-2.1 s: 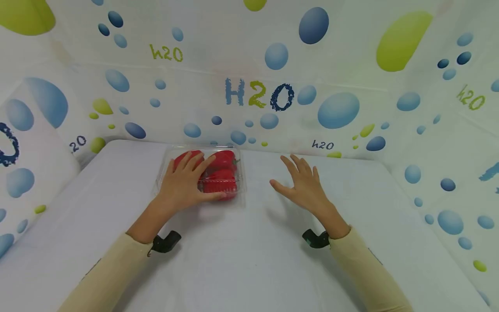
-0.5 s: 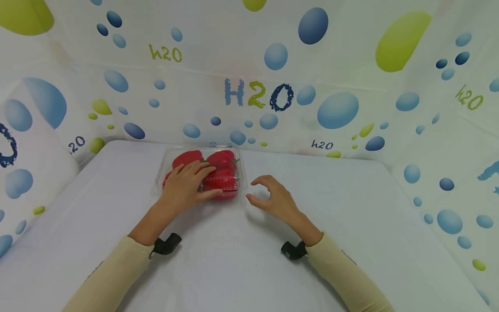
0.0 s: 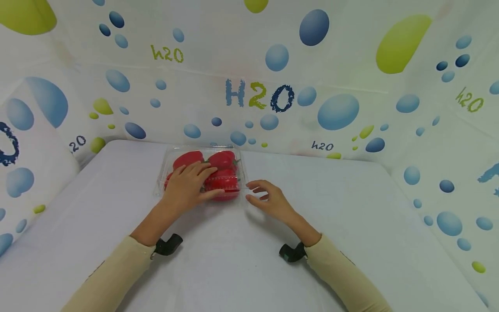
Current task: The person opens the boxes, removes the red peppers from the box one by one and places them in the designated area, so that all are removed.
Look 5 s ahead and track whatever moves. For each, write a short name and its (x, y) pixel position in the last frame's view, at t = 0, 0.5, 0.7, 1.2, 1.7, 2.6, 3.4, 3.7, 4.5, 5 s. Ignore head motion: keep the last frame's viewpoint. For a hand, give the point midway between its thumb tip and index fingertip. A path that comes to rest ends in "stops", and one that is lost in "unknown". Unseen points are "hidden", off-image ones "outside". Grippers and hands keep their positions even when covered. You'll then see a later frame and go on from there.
left hand: (211, 181) (211, 181) (211, 182) (205, 184) (194, 185) (174, 183) (170, 185) (168, 187) (164, 190) (161, 190)

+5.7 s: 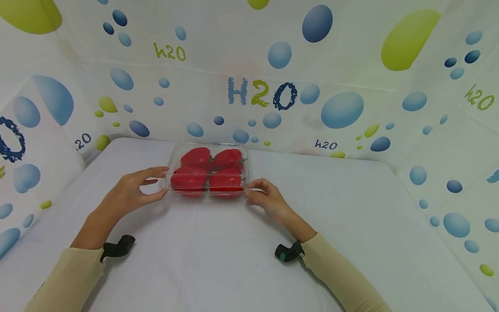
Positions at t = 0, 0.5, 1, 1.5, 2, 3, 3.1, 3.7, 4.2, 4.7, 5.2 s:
left hand: (160, 183) (157, 173) (161, 181) (161, 185) stops
right hand: (242, 190) (242, 189) (241, 190) (239, 193) (240, 193) (237, 182) (235, 182) (227, 177) (221, 182) stops

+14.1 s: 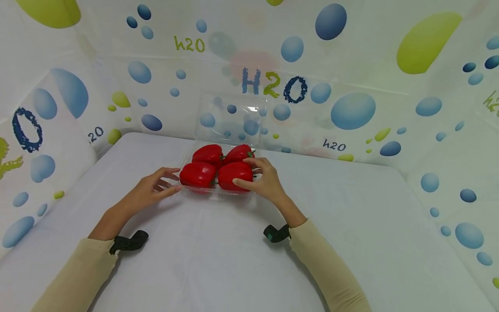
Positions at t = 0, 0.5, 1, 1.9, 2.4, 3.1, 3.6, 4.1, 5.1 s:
red bell pepper: (235, 177) (237, 175) (240, 173) (250, 166) (257, 163) (267, 160) (271, 160) (275, 160) (278, 165)
right hand: (234, 170) (236, 168) (239, 165) (249, 159) (256, 155) (265, 152) (270, 152) (274, 152) (277, 157)

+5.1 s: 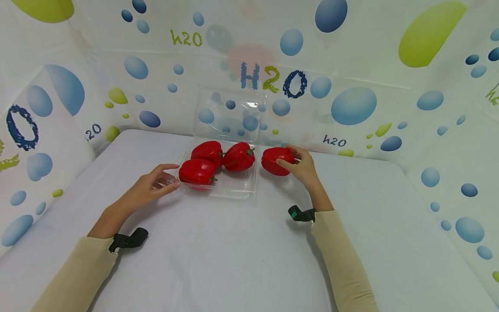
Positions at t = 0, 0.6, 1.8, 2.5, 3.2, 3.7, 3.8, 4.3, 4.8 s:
right hand: (276, 153) (274, 157) (273, 159) (273, 157) (274, 153) (272, 151) (272, 151) (268, 150) (263, 150)

